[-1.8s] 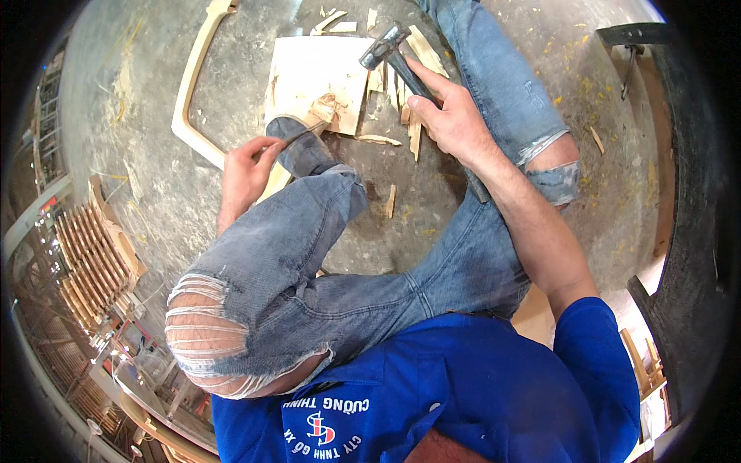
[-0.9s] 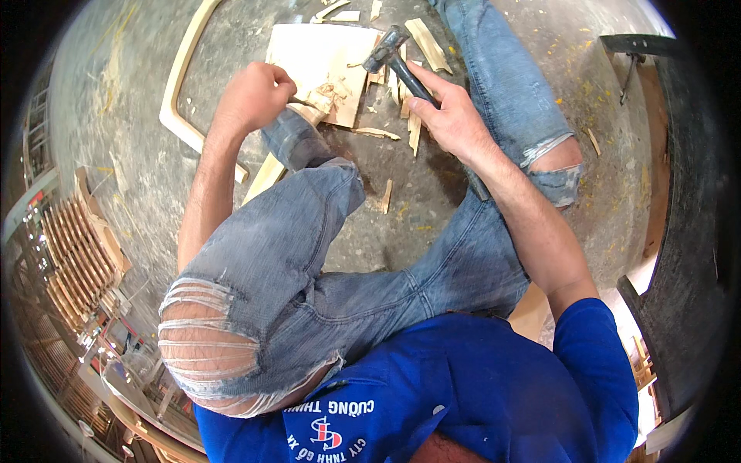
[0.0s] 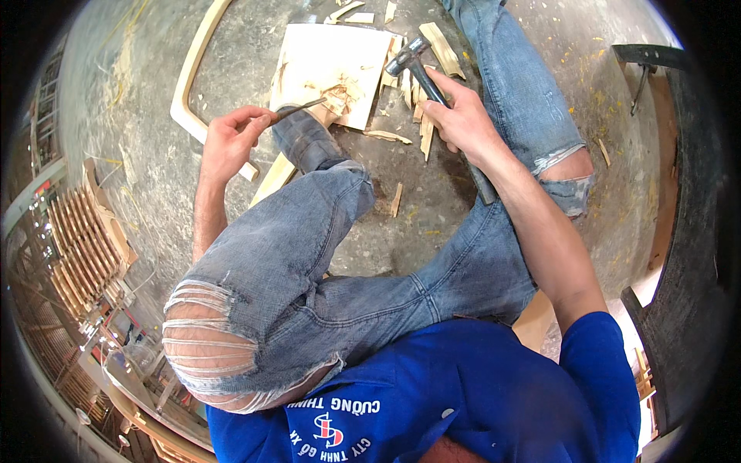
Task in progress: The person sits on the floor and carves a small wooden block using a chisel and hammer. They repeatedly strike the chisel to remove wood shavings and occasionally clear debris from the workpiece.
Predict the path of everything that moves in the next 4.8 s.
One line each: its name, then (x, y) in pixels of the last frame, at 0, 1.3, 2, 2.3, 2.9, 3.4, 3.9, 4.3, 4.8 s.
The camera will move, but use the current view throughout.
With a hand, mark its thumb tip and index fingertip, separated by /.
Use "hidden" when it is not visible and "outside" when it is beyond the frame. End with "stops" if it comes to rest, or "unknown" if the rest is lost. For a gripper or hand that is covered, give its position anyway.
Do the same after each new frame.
black-handled steel hammer: (431, 90) (406, 84) stops
thin metal chisel: (295, 109) (391, 45) (378, 89) (379, 93) (378, 92) (372, 103) (377, 109) (376, 76) (363, 91)
curved wooden piece with holes: (277, 176) (277, 176) (277, 176) (277, 176) (277, 176) (277, 176) (284, 166) (205, 143) (264, 147)
left hand: (265, 118)/(271, 114) (346, 117)/(320, 111) (347, 114)/(322, 108) (346, 114)/(322, 110) (327, 106)/(317, 98) (286, 99)/(280, 87) (296, 177)/(276, 155) (210, 169)/(198, 151) (243, 179)/(264, 152)
right hand: (427, 110)/(427, 80) (379, 64)/(389, 77) (393, 106)/(396, 90) (393, 108)/(394, 92) (394, 109)/(397, 99) (393, 116)/(396, 109) (396, 123)/(394, 108) (389, 96)/(394, 78) (382, 104)/(369, 87)

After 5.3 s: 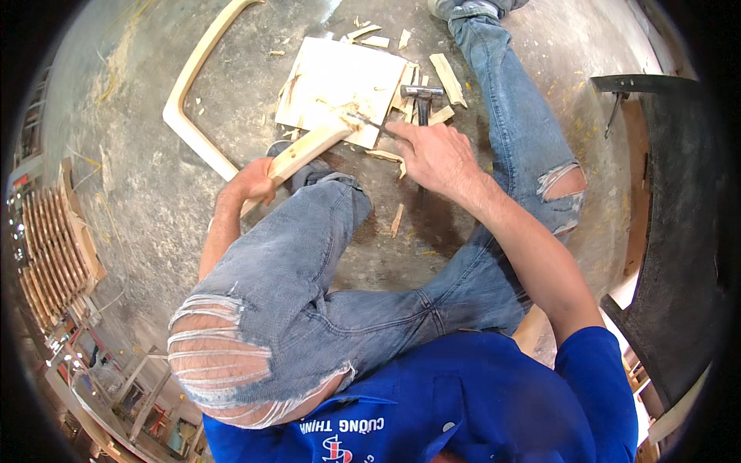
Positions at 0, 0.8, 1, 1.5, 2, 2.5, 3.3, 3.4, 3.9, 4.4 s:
thin metal chisel: (380, 128) (379, 134) (373, 132) (373, 117) (386, 112) (386, 114) (373, 114) (393, 118) (401, 116) (390, 121)
curved wooden piece with holes: (281, 168) (278, 170) (278, 169) (287, 162) (289, 153) (290, 152) (297, 157) (311, 166) (298, 164) (295, 165)
left hand: (263, 198)/(276, 178) (263, 202)/(275, 183) (269, 198)/(273, 180) (294, 174)/(280, 164) (283, 170)/(273, 160) (281, 168)/(272, 159) (295, 176)/(285, 166) (303, 179)/(292, 168) (293, 188)/(280, 178) (288, 185)/(277, 176)
right hand: (407, 146)/(397, 134) (406, 154)/(397, 143) (398, 153)/(391, 145) (400, 135)/(391, 124) (413, 130)/(405, 119) (413, 133)/(409, 127) (388, 139)/(391, 134) (405, 126)/(408, 123) (426, 132)/(416, 123) (419, 138)/(410, 130)

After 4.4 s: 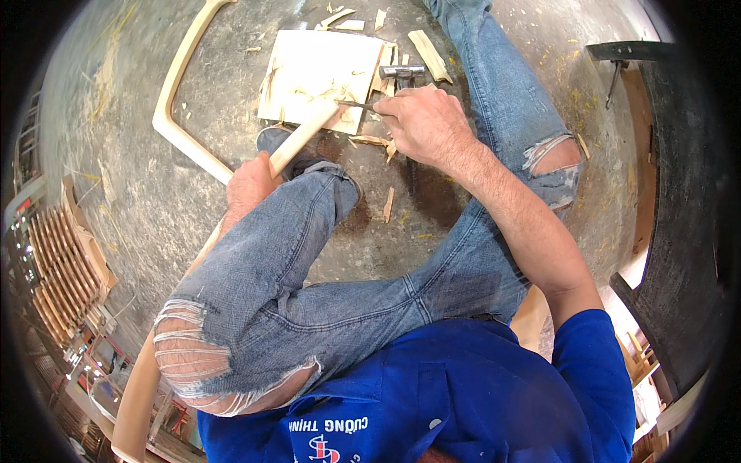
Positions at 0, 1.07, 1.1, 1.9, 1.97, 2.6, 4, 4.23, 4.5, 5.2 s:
thin metal chisel: (366, 106) (356, 115) (351, 114) (382, 99) (378, 101) (378, 110) (360, 108) (360, 109) (357, 109) (368, 114)
left hand: (275, 180)/(263, 172) (270, 179)/(261, 168) (268, 180)/(259, 169) (282, 180)/(269, 173) (279, 181)/(267, 172) (275, 177)/(271, 168) (264, 175)/(265, 160) stops
right hand: (397, 121)/(388, 113) (387, 136)/(381, 129) (382, 140)/(377, 132) (406, 112)/(400, 100) (406, 118)/(398, 105) (396, 122)/(391, 111) (390, 124)/(380, 118) (385, 127)/(379, 118) (391, 136)/(389, 131) (389, 133)/(385, 125)

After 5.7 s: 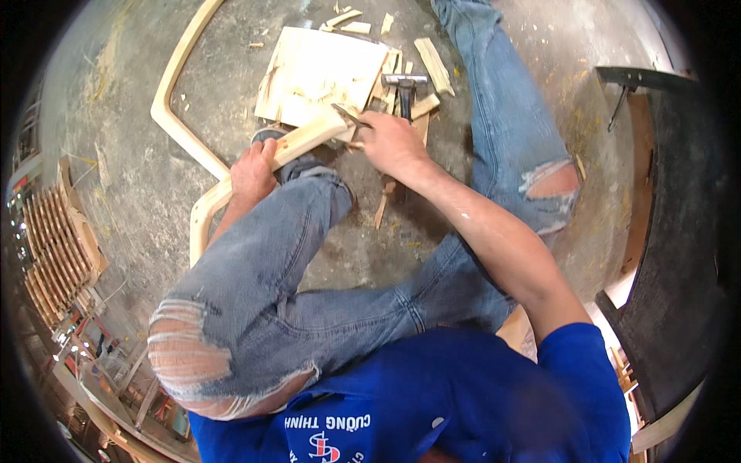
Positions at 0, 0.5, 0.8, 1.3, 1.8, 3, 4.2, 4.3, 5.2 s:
thin metal chisel: (352, 118) (357, 127) (357, 129) (358, 126) (349, 123) (340, 126) (349, 112) (353, 117) (340, 106)
left hand: (266, 172)/(272, 153) (258, 188)/(259, 167) (259, 187)/(259, 166) (257, 184)/(260, 163) (258, 186)/(259, 163) (262, 183)/(259, 161) stops
right hand: (370, 140)/(369, 132) (383, 152)/(376, 139) (385, 152)/(376, 140) (386, 152)/(380, 139) (377, 148)/(369, 138) (368, 155)/(360, 138) (384, 133)/(380, 129) (387, 141)/(384, 136) (371, 132)/(363, 119)

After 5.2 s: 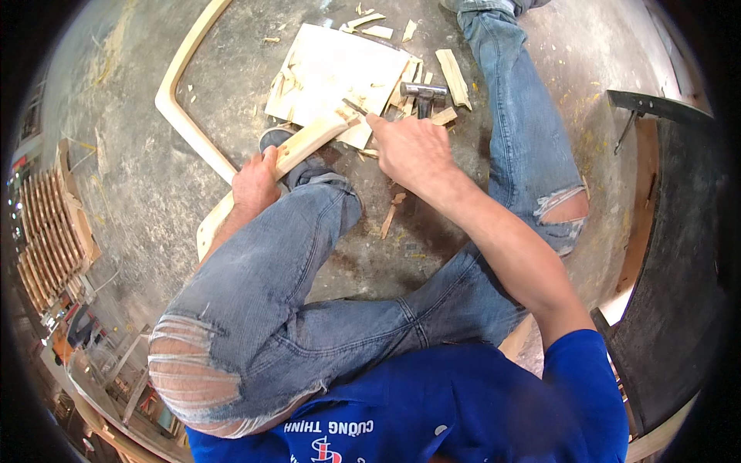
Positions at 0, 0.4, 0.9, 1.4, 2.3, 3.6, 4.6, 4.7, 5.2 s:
thin metal chisel: (360, 111) (365, 130) (359, 122) (354, 112) (359, 121) (359, 127) (348, 117) (356, 127) (360, 121)
right hand: (391, 142)/(382, 127) (395, 158)/(393, 149) (390, 153)/(385, 142) (381, 147)/(377, 131) (387, 149)/(385, 140) (388, 155)/(375, 137) (384, 150)/(368, 130) (385, 158)/(370, 136) (388, 158)/(380, 139)

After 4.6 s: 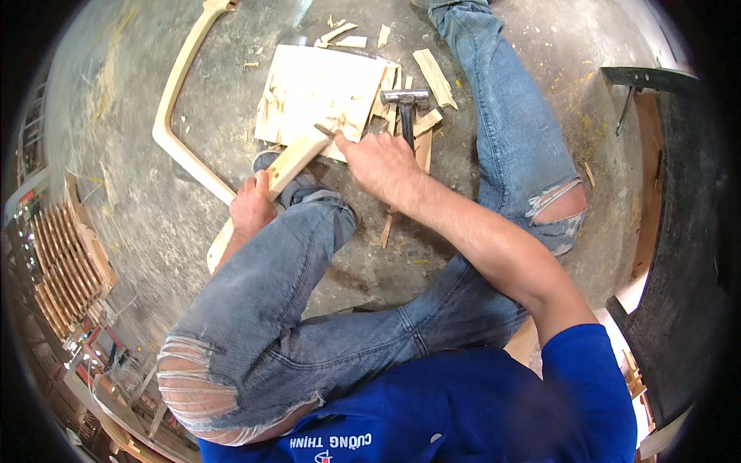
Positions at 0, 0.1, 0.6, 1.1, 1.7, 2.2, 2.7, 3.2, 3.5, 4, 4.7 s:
thin metal chisel: (330, 133) (339, 142) (341, 137) (330, 130) (348, 135) (345, 129) (347, 129) (348, 140) (347, 136) (337, 132) (340, 132)
right hand: (369, 162)/(351, 143) (371, 170)/(355, 149) (373, 169)/(365, 151) (363, 156)/(352, 140) (386, 168)/(378, 144) (382, 163)/(374, 144) (380, 162)/(372, 148) (380, 165)/(377, 154) (377, 161)/(363, 144) (374, 167)/(356, 141) (379, 157)/(360, 135)

